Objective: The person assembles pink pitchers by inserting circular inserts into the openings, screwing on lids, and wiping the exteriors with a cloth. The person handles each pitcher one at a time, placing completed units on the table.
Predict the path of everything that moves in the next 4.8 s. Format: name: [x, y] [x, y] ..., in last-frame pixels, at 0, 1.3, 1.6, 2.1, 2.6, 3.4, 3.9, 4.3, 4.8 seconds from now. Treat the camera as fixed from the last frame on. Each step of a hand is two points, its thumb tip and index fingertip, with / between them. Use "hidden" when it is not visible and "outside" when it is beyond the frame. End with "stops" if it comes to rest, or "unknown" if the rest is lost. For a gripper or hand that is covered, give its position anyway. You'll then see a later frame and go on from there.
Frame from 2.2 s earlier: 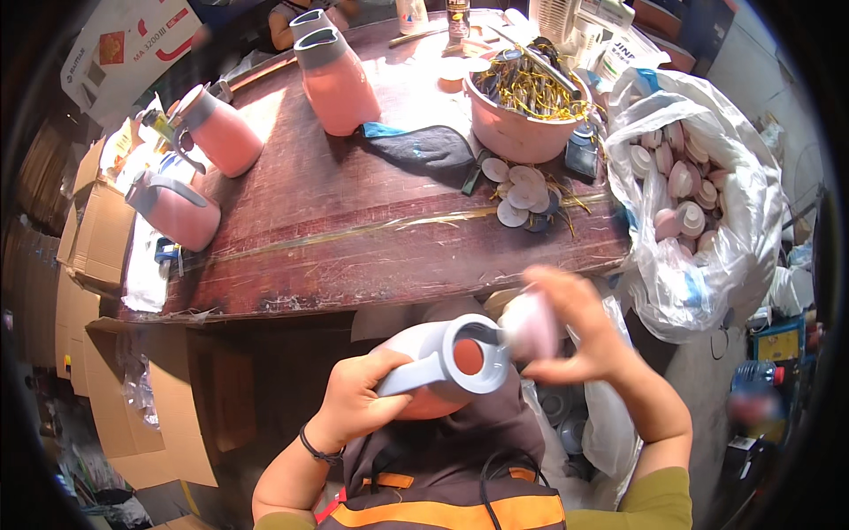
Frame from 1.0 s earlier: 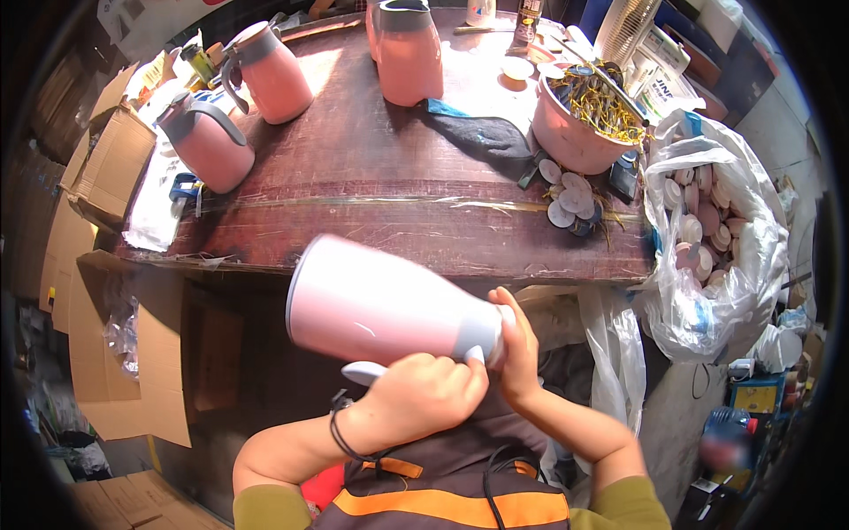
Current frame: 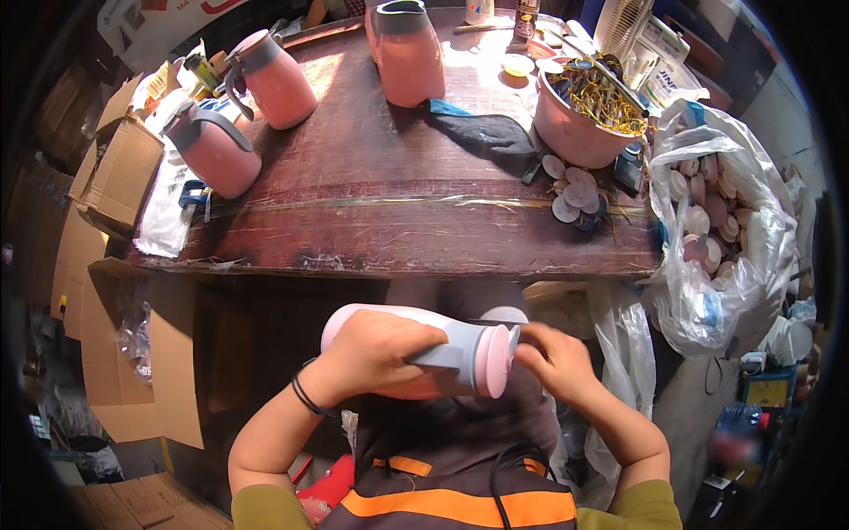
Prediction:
pink pitcher with gray handle: [405, 352] [409, 375] [410, 363] [448, 351] [436, 350] [435, 351] [435, 351] [435, 351] [432, 362]
pink and white pitcher lid: [495, 360] [491, 347] [485, 339] [449, 271] [425, 265] [430, 267] [430, 267] [430, 267] [426, 287]
round tag with gold string: hidden hidden hidden hidden [582, 209] [470, 325] [471, 322] [428, 332] [358, 299]
left hand: [431, 370]/[439, 345] [453, 364]/[434, 356] [447, 359]/[424, 348] [400, 330]/[444, 332] [399, 320]/[438, 327] [431, 347]/[443, 324] [377, 328]/[393, 324] [429, 349]/[428, 307] [353, 292]/[343, 274]
right hand: [509, 356]/[516, 334] [486, 361]/[489, 318] [494, 341]/[489, 304] [593, 195]/[598, 186] [586, 203]/[595, 206] [463, 333]/[462, 323] [471, 330]/[466, 320] [446, 334]/[448, 320] [466, 367]/[462, 343]

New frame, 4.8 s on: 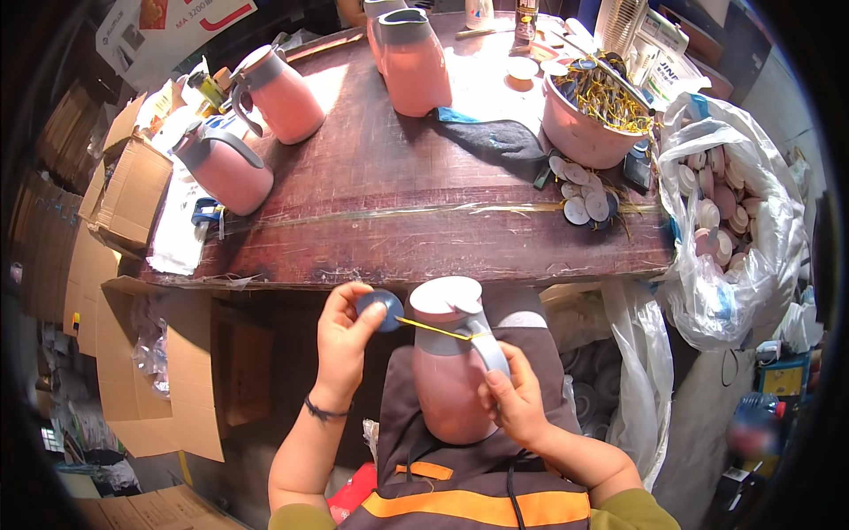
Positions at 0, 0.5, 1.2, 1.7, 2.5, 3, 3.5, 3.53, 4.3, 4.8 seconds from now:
pink pitcher with gray handle: [454, 368] [462, 390] [470, 394] [464, 401] [441, 378] [422, 367] [396, 382] [394, 383] [429, 428] [436, 429]
pink and white pitcher lid: [446, 295] [451, 319] [464, 318] [459, 339] [404, 325] [378, 319] [357, 311] [354, 310] [378, 329] [394, 341]
round tag with gold string: [379, 310] [389, 335] [422, 347] [426, 349] [433, 352] [374, 350] [327, 346] [325, 346] [376, 396] [387, 392]
gray and blue cloth: [495, 143] [495, 143] [495, 143] [495, 143] [495, 143] [495, 143] [516, 158] [511, 159] [409, 358] [420, 363]
left hand: [374, 304]/[363, 285] [389, 335]/[379, 316] [421, 348]/[414, 328] [475, 362]/[464, 310] [389, 346]/[408, 305] [381, 338]/[383, 301] [334, 314]/[356, 293] [330, 316]/[355, 293] [386, 345]/[398, 323] [401, 345]/[407, 327]
right hand: [488, 372]/[483, 349] [510, 389]/[505, 351] [515, 369]/[516, 347] [490, 378]/[496, 352] [410, 441]/[389, 410] [408, 430]/[390, 396] [523, 152]/[528, 142] [528, 142]/[532, 131] [433, 389]/[440, 361] [434, 396]/[443, 341]

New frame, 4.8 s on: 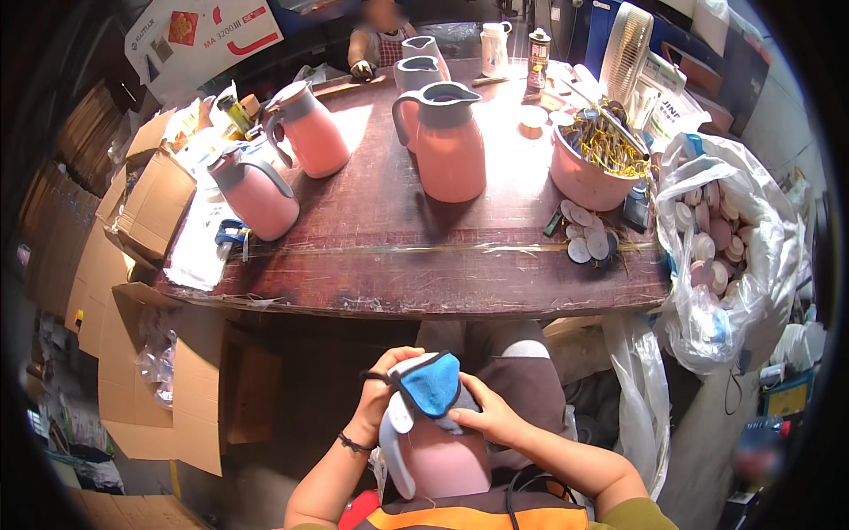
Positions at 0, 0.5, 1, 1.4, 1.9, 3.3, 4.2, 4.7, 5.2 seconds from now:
pink pitcher with gray handle: [444, 448] [448, 444] [447, 439] [450, 430] [444, 433] [453, 402] [379, 307] [320, 229] [331, 207]
pink and white pitcher lid: [409, 366] [408, 361] [407, 356] [419, 354] [409, 355] [461, 314] [356, 228] [277, 171] [292, 156]
round tag with gold string: [401, 412] [407, 405] [410, 406] [417, 387] [405, 393] [482, 341] [316, 287] [257, 240] [305, 208]
gray and blue cloth: [432, 386] [435, 379] [438, 378] [455, 381] [442, 377] [530, 202] stops
left hand: [415, 368]/[421, 353] [423, 367]/[423, 349] [426, 366]/[424, 347] [434, 368]/[429, 349] [421, 366]/[419, 348] [416, 358]/[428, 354] [337, 306]/[333, 301] [280, 245]/[272, 238] [337, 251]/[323, 254]
right hand: [444, 415]/[453, 367] [438, 407]/[451, 368] [441, 403]/[449, 359] [455, 401]/[445, 376] [457, 394]/[454, 366] [455, 407]/[449, 383] [455, 437]/[448, 417] [455, 430]/[449, 413] [460, 420]/[456, 404]

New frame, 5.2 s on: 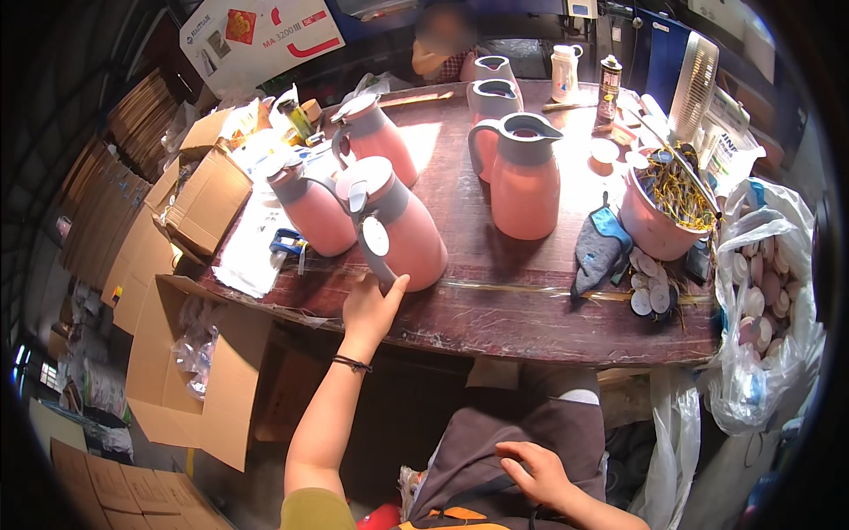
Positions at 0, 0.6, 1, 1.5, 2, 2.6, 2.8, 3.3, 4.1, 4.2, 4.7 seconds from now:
pink pitcher with gray handle: [401, 232] [399, 167] stops
pink and white pitcher lid: [365, 178] [375, 119] stops
round tag with gold string: [375, 236] [358, 160] stops
pink pitcher with gray handle: [524, 179] [524, 179] [517, 190] [533, 439] [513, 453] [516, 454] [509, 450] [504, 429] [526, 416] [527, 419] [519, 410]
left hand: [404, 280]/[388, 280] [448, 301]/[436, 285] [443, 301]/[436, 289] [509, 437]/[533, 385] [504, 442]/[501, 422] [515, 443]/[505, 425] [495, 433]/[491, 417] [437, 393]/[449, 385] [447, 403]/[465, 403] [449, 401]/[469, 402] [463, 419]/[463, 410]
right hand: [503, 464]/[501, 447] [538, 292]/[531, 260] [524, 194]/[531, 176] [577, 395]/[574, 396] [656, 405]/[651, 414] [601, 428]/[606, 433] [612, 423]/[615, 422] [615, 435]/[623, 430] [595, 459]/[602, 428] [592, 472]/[602, 438] [604, 413]/[587, 406]

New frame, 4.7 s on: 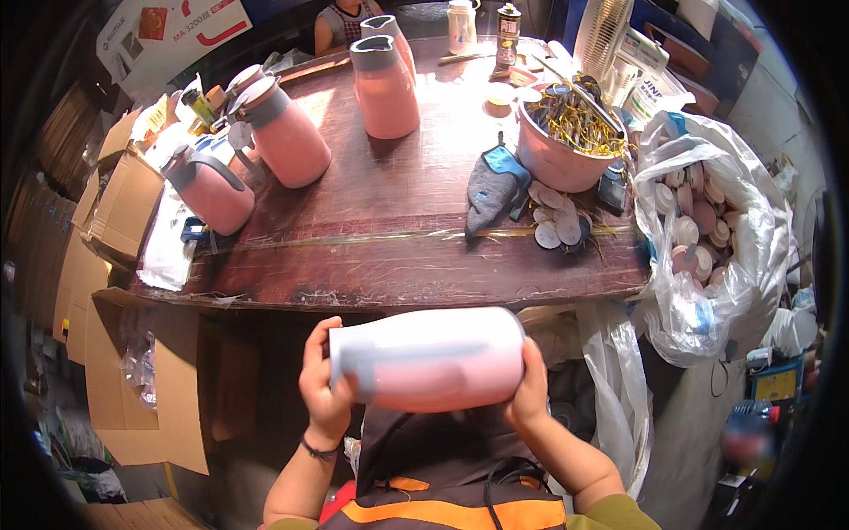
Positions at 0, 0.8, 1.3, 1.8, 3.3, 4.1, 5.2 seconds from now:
pink pitcher with gray handle: [427, 360] [419, 380] [460, 385] [447, 386] [425, 396] [419, 401] [414, 415]
pink and white pitcher lid: hidden hidden [685, 261] [547, 336] [484, 345] [485, 394] [484, 382]
left hand: [353, 372]/[360, 364] [331, 360]/[323, 336] [416, 389]/[416, 369] [436, 368]/[428, 382] [478, 461]/[484, 429] [421, 387]/[428, 370] [463, 434]/[458, 416]
right hand: [521, 355]/[502, 349] [565, 308]/[557, 308] [668, 255]/[697, 248] [551, 363]/[559, 297] [471, 366]/[487, 314] [520, 432]/[514, 366] [476, 404]/[470, 356]

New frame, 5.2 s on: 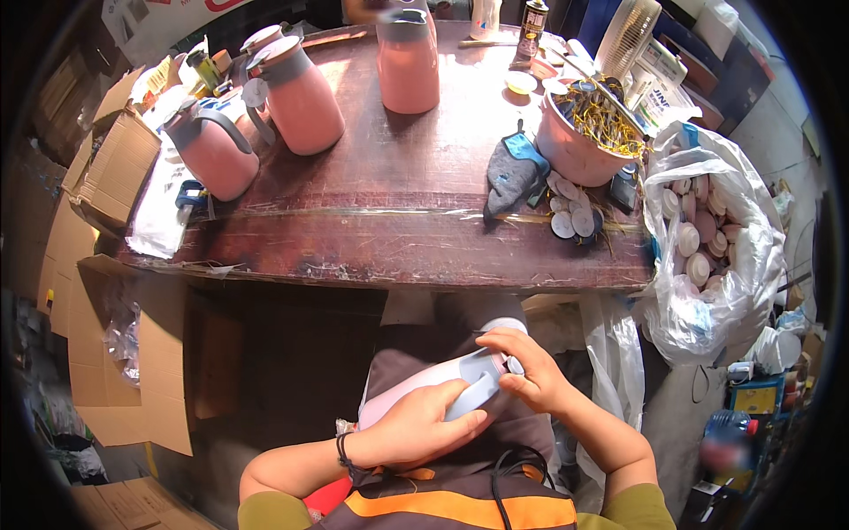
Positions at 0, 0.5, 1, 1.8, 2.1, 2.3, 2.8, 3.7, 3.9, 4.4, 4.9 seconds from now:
pink pitcher with gray handle: [431, 397] [449, 337] [453, 360] [454, 375] [454, 370] [444, 370] stops
pink and white pitcher lid: [507, 364] [468, 281] [461, 289] [458, 293] [460, 288] [449, 289] [459, 291] stops
round tag with gold string: hidden hidden hidden [570, 219] [583, 212] [590, 238] [558, 276] [486, 352] [482, 348] [440, 356] [446, 369]
left hand: [482, 418]/[472, 400] [459, 376]/[450, 373] [451, 377]/[446, 370] [455, 370]/[457, 369] [443, 348]/[461, 354] [423, 350]/[454, 356] [449, 373]/[458, 357] [409, 366]/[433, 354] [432, 361]/[441, 326] [453, 369]/[447, 336] [449, 368]/[445, 334]
right hand: [495, 387]/[487, 338] [484, 378]/[476, 354] [483, 380]/[481, 360] [566, 232]/[575, 210] [589, 212]/[592, 203] [587, 238]/[586, 230] [467, 359]/[463, 348] [489, 364]/[477, 349] [491, 359]/[488, 351] [455, 355]/[452, 350] [437, 381]/[451, 347]

